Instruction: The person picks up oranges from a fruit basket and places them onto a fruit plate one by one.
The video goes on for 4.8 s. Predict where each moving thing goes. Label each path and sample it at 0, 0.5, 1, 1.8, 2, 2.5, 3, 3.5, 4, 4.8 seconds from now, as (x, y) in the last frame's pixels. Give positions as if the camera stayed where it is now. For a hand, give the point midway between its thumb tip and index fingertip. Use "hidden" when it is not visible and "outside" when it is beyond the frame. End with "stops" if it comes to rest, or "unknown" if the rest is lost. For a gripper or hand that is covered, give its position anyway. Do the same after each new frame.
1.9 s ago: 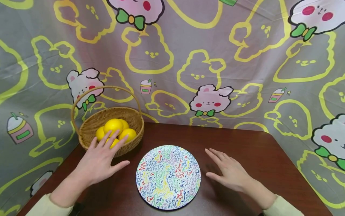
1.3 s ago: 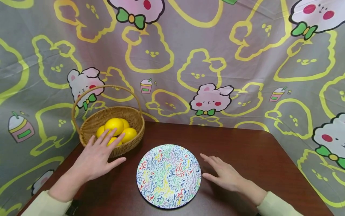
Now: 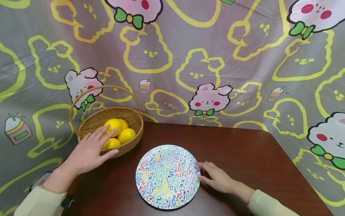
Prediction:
left hand: (116, 140) (116, 138) (114, 133) (112, 124) (112, 122) (114, 119) (118, 121) (117, 120) (117, 123) (117, 127)

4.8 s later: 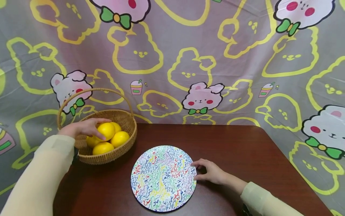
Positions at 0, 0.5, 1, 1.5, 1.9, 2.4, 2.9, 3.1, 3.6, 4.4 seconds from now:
yellow-orange citrus fruit: (106, 131) (106, 131) (106, 131) (104, 129) (105, 126) (111, 126) (124, 130) (130, 131) (140, 135) (155, 146)
left hand: (109, 130) (110, 131) (109, 132) (108, 129) (108, 126) (114, 126) (127, 130) (133, 132) (144, 136) (158, 148)

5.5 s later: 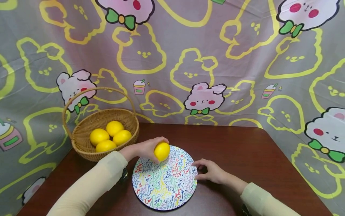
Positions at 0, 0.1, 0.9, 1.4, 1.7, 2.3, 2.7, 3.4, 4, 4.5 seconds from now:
left hand: (164, 153) (163, 153) (163, 154) (164, 154) (164, 153) (163, 152) (163, 152) (159, 148) (148, 140) (140, 137)

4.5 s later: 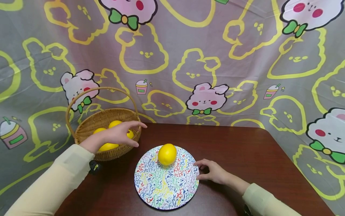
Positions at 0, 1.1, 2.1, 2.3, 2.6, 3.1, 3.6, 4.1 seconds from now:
left hand: (142, 137) (123, 125) (126, 132) (127, 133) (127, 135) stops

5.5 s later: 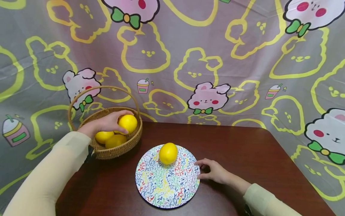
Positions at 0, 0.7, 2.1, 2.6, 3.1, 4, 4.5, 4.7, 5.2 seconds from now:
yellow-orange citrus fruit: (127, 124) (127, 121) (150, 154) (151, 162) (149, 163) (151, 164) stops
left hand: (130, 123) (130, 122) (152, 156) (152, 164) (151, 165) (153, 166) stops

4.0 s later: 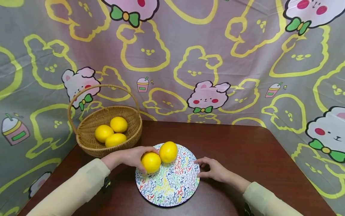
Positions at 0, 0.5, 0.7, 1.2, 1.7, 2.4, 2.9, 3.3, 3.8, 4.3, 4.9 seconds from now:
left hand: (153, 165) (155, 164) (155, 164) (154, 163) (153, 161) (150, 156) (143, 148) (136, 138) (126, 130) (120, 130) (120, 136)

